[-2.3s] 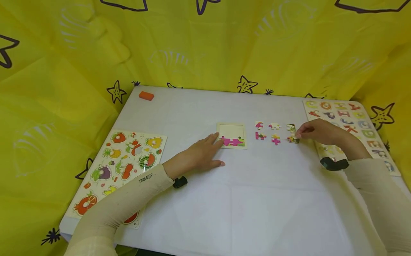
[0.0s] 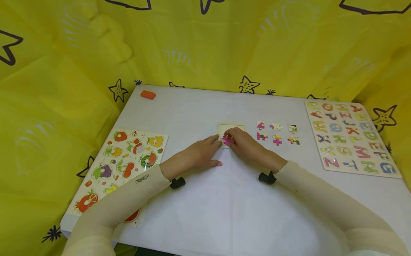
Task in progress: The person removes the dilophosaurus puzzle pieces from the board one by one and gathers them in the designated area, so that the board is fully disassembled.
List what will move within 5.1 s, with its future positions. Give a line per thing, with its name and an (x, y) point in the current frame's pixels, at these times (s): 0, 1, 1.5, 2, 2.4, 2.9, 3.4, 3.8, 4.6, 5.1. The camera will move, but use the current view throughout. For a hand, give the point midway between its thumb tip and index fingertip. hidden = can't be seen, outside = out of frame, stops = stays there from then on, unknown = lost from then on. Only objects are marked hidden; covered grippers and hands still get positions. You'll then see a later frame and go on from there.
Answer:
pink and green corner puzzle piece: (226, 141) (225, 141) (225, 141) (226, 140) (225, 140) (226, 138) (236, 132) (259, 138) (262, 149) (261, 150)
right hand: (230, 139) (228, 140) (230, 140) (230, 140) (230, 139) (230, 138) (242, 131) (263, 137) (267, 146) (264, 146)

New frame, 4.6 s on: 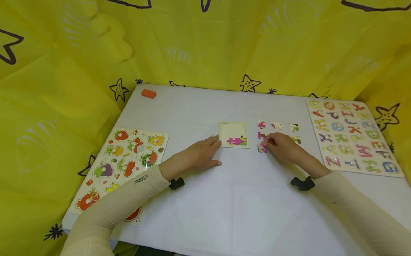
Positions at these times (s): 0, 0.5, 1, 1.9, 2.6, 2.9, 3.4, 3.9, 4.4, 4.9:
pink edge puzzle piece: (234, 141) (234, 141) (234, 141) (234, 141) (234, 140) (234, 140) (234, 142) (236, 139) (267, 135) (281, 151)
right hand: (268, 145) (265, 145) (249, 138) (238, 141) (238, 141) (239, 141) (239, 140) (243, 137) (274, 135) (289, 150)

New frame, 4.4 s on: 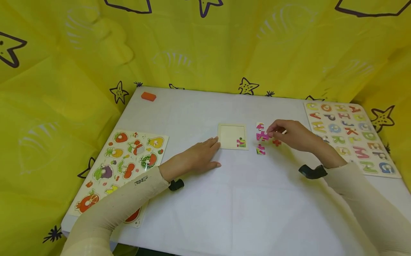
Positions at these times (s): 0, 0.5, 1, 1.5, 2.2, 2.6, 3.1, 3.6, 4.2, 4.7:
pink edge puzzle piece: (265, 136) (279, 152) stops
green, pink and cream corner puzzle piece: (241, 143) (241, 143) (241, 143) (241, 143) (241, 142) (241, 142) (242, 142) (242, 142) (248, 138) (292, 140)
right hand: (272, 136) (287, 151) (283, 152) (277, 147) (244, 140) (243, 141) (243, 143) (244, 141) (254, 135) (294, 137)

